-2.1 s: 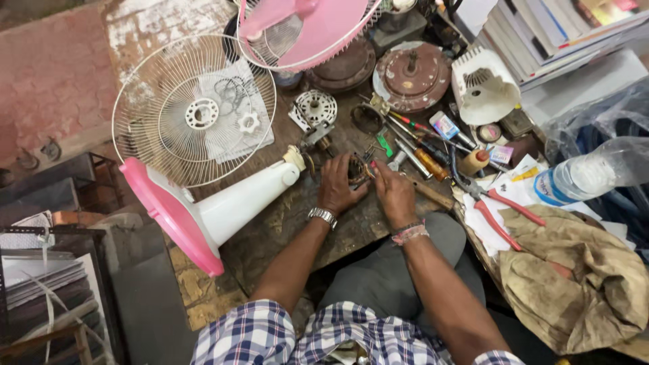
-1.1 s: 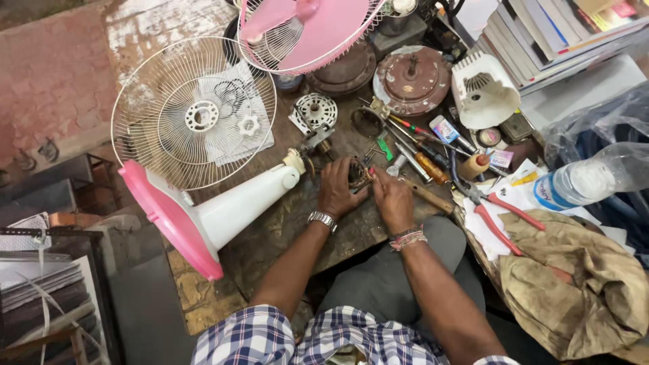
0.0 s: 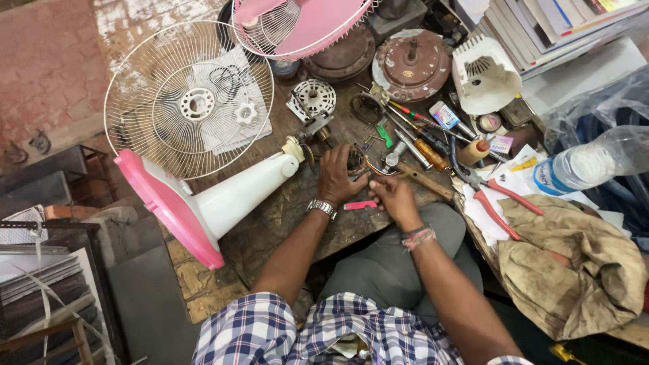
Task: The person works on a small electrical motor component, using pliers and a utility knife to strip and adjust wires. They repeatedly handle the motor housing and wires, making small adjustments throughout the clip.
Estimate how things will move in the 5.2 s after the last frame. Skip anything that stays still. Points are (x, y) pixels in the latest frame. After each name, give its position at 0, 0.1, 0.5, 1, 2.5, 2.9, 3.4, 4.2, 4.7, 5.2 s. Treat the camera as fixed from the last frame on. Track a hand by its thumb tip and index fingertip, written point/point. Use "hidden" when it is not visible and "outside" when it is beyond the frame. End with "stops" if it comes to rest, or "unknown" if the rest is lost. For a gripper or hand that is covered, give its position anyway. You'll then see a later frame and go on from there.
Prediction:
small pink utility knife: (360, 205) (360, 205) (360, 205) (360, 205) (360, 205) (360, 205) (360, 205) (360, 205) (356, 205) (382, 170)
left hand: (366, 176)/(349, 143) (366, 175)/(350, 142) (365, 177)/(350, 143) (364, 175)/(350, 142) (365, 176)/(370, 157) (368, 174)/(365, 160) (368, 173)/(358, 160) (367, 175)/(352, 143) (369, 170)/(352, 133) (362, 185)/(352, 147)
right hand: (372, 184)/(370, 182) (378, 174)/(374, 179) (366, 170)/(368, 159) (375, 152)/(373, 152) (373, 164)/(378, 162) (381, 160)/(388, 157) (381, 175)/(374, 172) (375, 196)/(387, 194) (362, 209)/(366, 202) (382, 185)/(383, 163)

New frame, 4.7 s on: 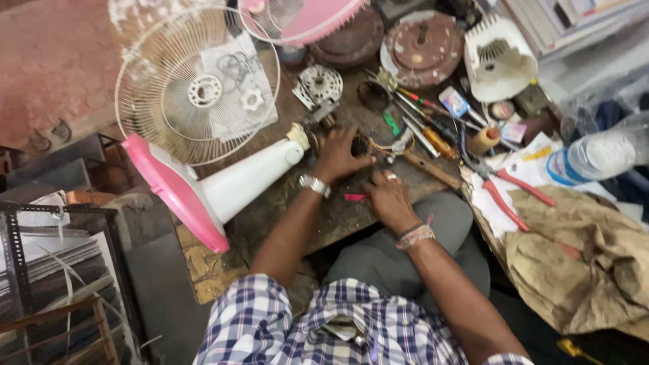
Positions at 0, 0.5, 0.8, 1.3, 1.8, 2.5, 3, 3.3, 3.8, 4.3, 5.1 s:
fan motor stator with wires: (358, 147) (355, 157) (352, 168) (357, 143) (357, 144) (354, 148) stops
small pink utility knife: (358, 198) (383, 162) (392, 167) (395, 164) (387, 157) (377, 141) (378, 142) (383, 141) (373, 146) stops
left hand: (372, 163)/(354, 125) (364, 177)/(354, 139) (355, 169)/(346, 148) (370, 153)/(350, 137) (367, 160)/(347, 129) (368, 164)/(338, 125) (365, 161)/(341, 127) (366, 162)/(337, 132) (370, 164)/(344, 129) stops
right hand: (365, 201)/(368, 195) (384, 177)/(385, 155) (391, 170)/(388, 166) (391, 165)/(392, 160) (388, 161)/(388, 152) (380, 146)/(380, 132) (382, 149)/(381, 135) (386, 146)/(388, 132) (378, 152)/(377, 139) (376, 152)/(376, 139) (372, 154)/(371, 141)

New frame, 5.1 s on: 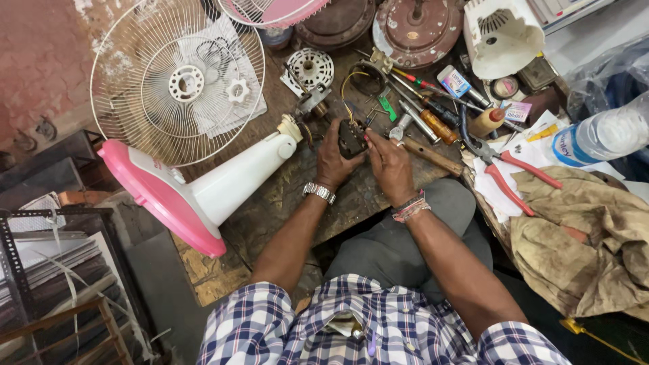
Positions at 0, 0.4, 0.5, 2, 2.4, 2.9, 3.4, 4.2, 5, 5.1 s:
small pink utility knife: (367, 138) (367, 136) (368, 139) (379, 183) stops
red-handled pliers: (505, 169) (505, 169) (505, 169) (482, 187) (408, 148) (404, 150) (405, 152) (410, 154) (419, 151) (416, 153)
right hand: (369, 144)/(368, 131) (371, 147)/(369, 131) (372, 147)/(370, 132) (475, 205)/(473, 196) (434, 174)/(415, 150) (427, 181)/(411, 148) (429, 177)/(412, 149) (421, 176)/(430, 141) (435, 181)/(425, 170) (433, 183)/(421, 170)

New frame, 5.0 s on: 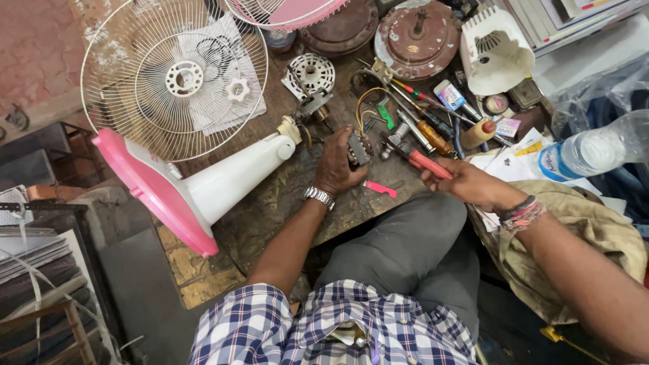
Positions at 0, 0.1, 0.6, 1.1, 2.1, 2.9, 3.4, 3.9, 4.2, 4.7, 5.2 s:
red-handled pliers: (420, 160) (417, 161) (411, 167) (409, 164) (406, 159) (412, 162) (420, 130) stops
right hand: (434, 190)/(425, 179) (432, 192)/(420, 179) (423, 194)/(419, 180) (421, 187)/(420, 161) (421, 183)/(418, 150) (425, 186)/(415, 139) (418, 145)/(424, 129) (375, 134)/(377, 114) (379, 137)/(382, 116) (387, 143)/(391, 134) (384, 145)/(388, 126)

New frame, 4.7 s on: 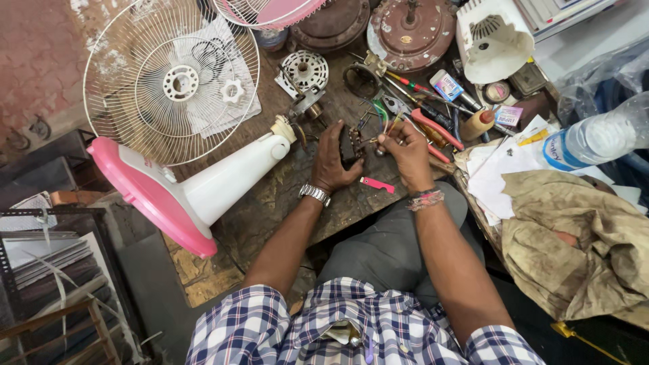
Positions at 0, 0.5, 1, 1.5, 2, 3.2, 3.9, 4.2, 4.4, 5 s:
left hand: (360, 162)/(341, 120) (365, 159)/(343, 119) (365, 159)/(343, 119) (365, 160)/(345, 120) (364, 160)/(344, 120) (364, 159)/(344, 120) (335, 143)/(344, 134) (341, 140)/(349, 136) (354, 148)/(353, 135) (348, 152)/(329, 138)
right hand: (381, 137)/(385, 128) (379, 140)/(382, 119) (374, 142)/(376, 121) (373, 147)/(375, 141) (370, 150)/(374, 146) (372, 143)/(373, 142) (371, 143)/(380, 122) (377, 138)/(378, 127) stops

